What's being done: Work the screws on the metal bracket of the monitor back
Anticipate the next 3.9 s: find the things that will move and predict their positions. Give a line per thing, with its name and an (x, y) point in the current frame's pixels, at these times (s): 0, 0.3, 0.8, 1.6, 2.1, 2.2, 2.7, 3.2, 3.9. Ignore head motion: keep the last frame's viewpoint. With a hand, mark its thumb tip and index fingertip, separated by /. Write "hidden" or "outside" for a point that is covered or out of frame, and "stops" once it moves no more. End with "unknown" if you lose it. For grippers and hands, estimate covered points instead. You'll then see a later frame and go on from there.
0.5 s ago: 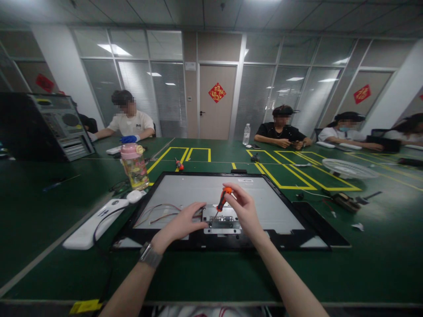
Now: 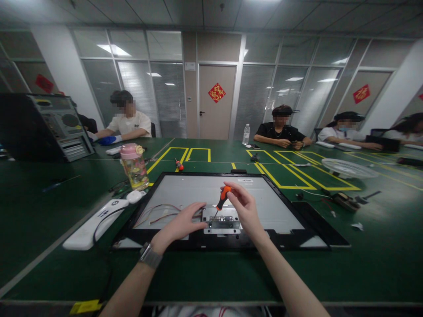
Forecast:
right hand: (227, 192)/(224, 185) (225, 194)/(224, 186) (225, 195)/(223, 188) (232, 190)/(233, 188) (231, 190)/(232, 189) (232, 190)/(231, 189) (228, 192)/(230, 189) (232, 190)/(225, 187) (227, 192)/(225, 185)

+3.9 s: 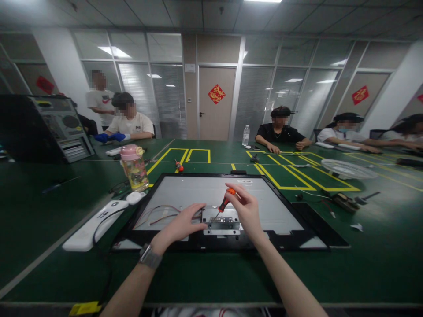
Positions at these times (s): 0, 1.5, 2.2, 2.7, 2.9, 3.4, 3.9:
orange and black screwdriver: (223, 204) (224, 202) (224, 202) (224, 202) (224, 202) (230, 200) (234, 199)
right hand: (227, 193)/(225, 186) (228, 190)/(226, 186) (233, 190)/(226, 184) (230, 192)/(225, 183) (229, 193)/(224, 182) (232, 190)/(235, 177) (232, 190)/(232, 181)

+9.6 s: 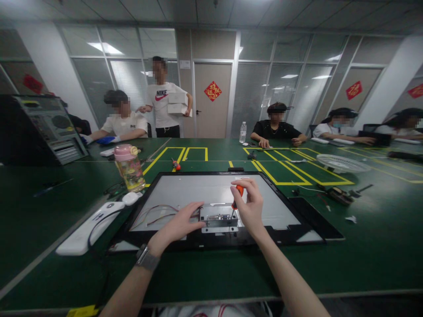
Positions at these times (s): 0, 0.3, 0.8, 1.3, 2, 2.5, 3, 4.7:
right hand: (235, 187)/(231, 184) (239, 186)/(231, 181) (240, 184)/(234, 183) (242, 183)/(234, 180) (242, 183)/(235, 184) (245, 181)/(238, 180) (247, 182)/(238, 179) (239, 184)/(233, 182)

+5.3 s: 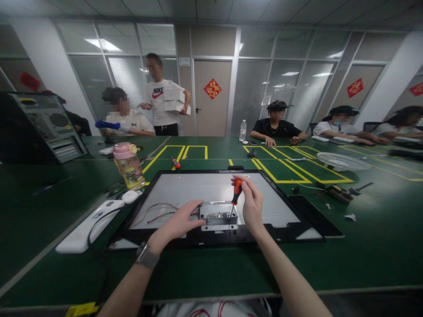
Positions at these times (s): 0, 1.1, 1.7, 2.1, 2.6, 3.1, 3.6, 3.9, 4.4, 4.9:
right hand: (242, 182)/(233, 178) (239, 182)/(232, 178) (237, 182)/(232, 179) (240, 182)/(232, 177) (241, 181)/(232, 178) (234, 183)/(231, 178) (236, 182)/(233, 178) (244, 181)/(234, 177) (234, 183)/(231, 182) (235, 183)/(232, 183)

